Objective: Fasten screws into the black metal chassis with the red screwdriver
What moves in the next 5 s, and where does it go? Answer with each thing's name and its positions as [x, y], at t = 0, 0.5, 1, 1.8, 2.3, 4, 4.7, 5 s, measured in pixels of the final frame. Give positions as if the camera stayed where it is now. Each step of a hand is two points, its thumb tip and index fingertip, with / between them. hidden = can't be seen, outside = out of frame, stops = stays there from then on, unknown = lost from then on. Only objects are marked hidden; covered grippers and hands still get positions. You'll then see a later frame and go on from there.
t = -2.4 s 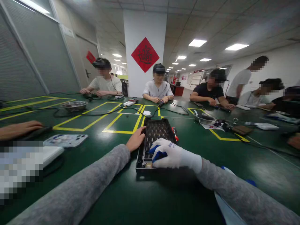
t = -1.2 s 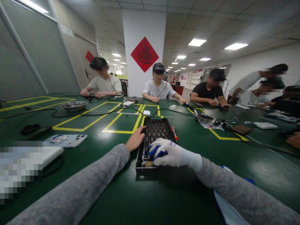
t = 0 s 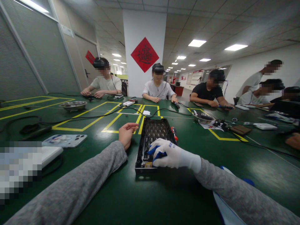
left hand: [134, 131]/[136, 125] [135, 122]/[137, 120] [145, 130]/[141, 133] [145, 128]/[142, 134] [143, 132]/[139, 137] [179, 166]/[172, 166] [182, 174]/[180, 174] [183, 174]/[182, 174]
right hand: [155, 166]/[155, 162] [155, 164]/[155, 161] [154, 163]/[154, 161] [154, 163]/[154, 161] [155, 163]/[154, 161] [154, 152]/[159, 158] [155, 156]/[154, 156] [154, 156]/[155, 156]

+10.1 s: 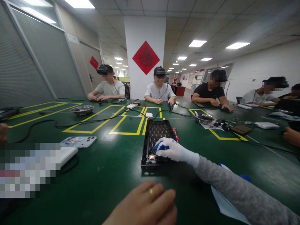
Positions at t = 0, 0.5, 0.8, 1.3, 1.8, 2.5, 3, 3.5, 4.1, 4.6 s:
right hand: [158, 154]/[158, 155] [158, 153]/[158, 155] [158, 153]/[157, 154] [157, 156]/[157, 157] [157, 158]/[157, 158] [158, 162]/[156, 159] stops

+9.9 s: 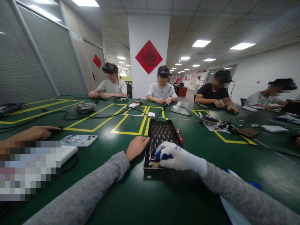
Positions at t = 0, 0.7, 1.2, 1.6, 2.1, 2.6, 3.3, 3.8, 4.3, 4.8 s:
right hand: [161, 165]/[161, 163] [161, 164]/[161, 163] [161, 164]/[161, 163] [161, 164]/[161, 163] [162, 165]/[162, 164] [161, 165]/[162, 164] [161, 165]/[163, 164] [161, 165]/[163, 164] [161, 156]/[164, 161] [160, 164]/[163, 162]

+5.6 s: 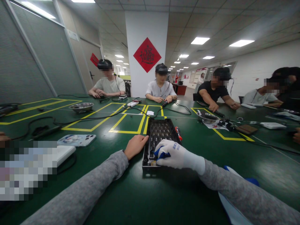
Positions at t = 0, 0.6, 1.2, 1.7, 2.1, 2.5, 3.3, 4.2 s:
right hand: [158, 164]/[161, 161] [159, 165]/[161, 162] [158, 164]/[160, 161] [159, 164]/[161, 161] [158, 164]/[160, 161] [160, 153]/[160, 158] [178, 133]/[179, 132] [177, 127]/[178, 125]

